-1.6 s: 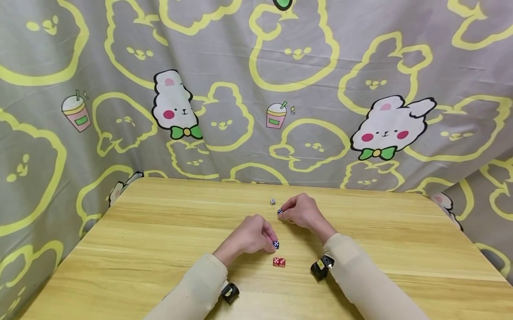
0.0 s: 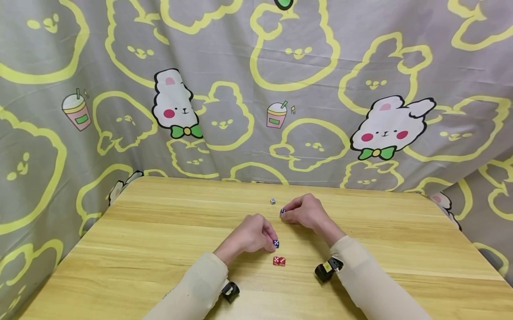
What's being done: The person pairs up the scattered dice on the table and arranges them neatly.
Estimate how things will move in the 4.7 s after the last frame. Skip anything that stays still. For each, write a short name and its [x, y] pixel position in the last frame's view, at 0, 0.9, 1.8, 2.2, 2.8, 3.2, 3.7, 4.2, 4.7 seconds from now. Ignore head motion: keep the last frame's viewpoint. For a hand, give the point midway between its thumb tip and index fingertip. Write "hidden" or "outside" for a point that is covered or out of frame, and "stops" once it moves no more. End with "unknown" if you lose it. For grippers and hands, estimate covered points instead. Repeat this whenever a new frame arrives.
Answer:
blue die: [283, 212] [285, 230] [284, 244] stops
right hand: [283, 216] [285, 235] [285, 250] stops

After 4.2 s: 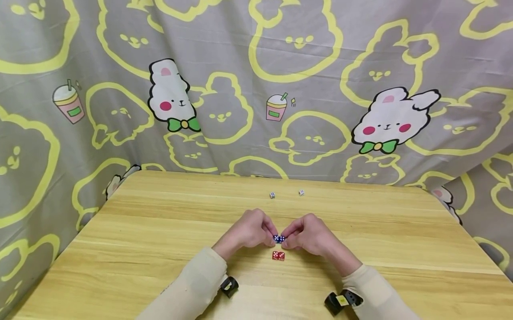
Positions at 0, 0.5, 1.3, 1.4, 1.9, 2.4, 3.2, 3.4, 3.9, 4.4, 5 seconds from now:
left hand: [275, 244] [275, 244] [271, 218] [271, 214] [272, 202] stops

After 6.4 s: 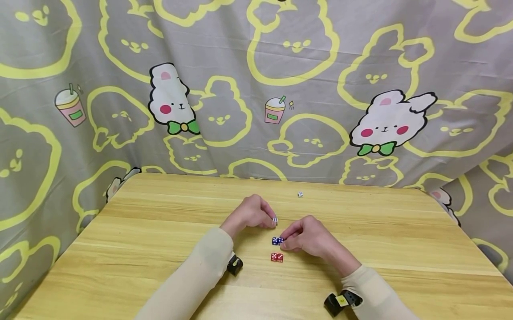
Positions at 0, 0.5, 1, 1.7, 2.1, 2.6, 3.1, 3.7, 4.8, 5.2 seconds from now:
right hand: [281, 247] [281, 246] [281, 247] [281, 247] [281, 246] [281, 246] [281, 247] [281, 239] [295, 207] [300, 203]

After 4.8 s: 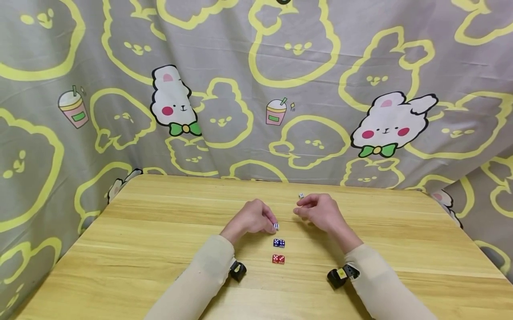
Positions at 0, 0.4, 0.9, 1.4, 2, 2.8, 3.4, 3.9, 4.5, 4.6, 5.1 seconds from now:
white die: [301, 196] [301, 196] [301, 196] [301, 196] [301, 196] [302, 196] [302, 196] [297, 201] [291, 211] [290, 213] [286, 224]
right hand: [297, 209] [301, 204] [303, 201] [303, 199] [303, 198] [304, 198] [303, 199] [299, 203] [291, 214] [291, 217] [287, 229]

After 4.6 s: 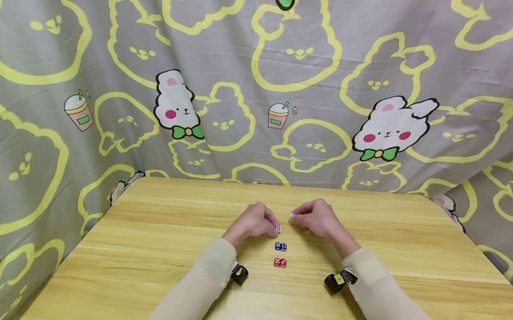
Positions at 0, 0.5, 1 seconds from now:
white die: [292, 216] [288, 227] [285, 230]
right hand: [292, 220] [288, 232] [286, 235]

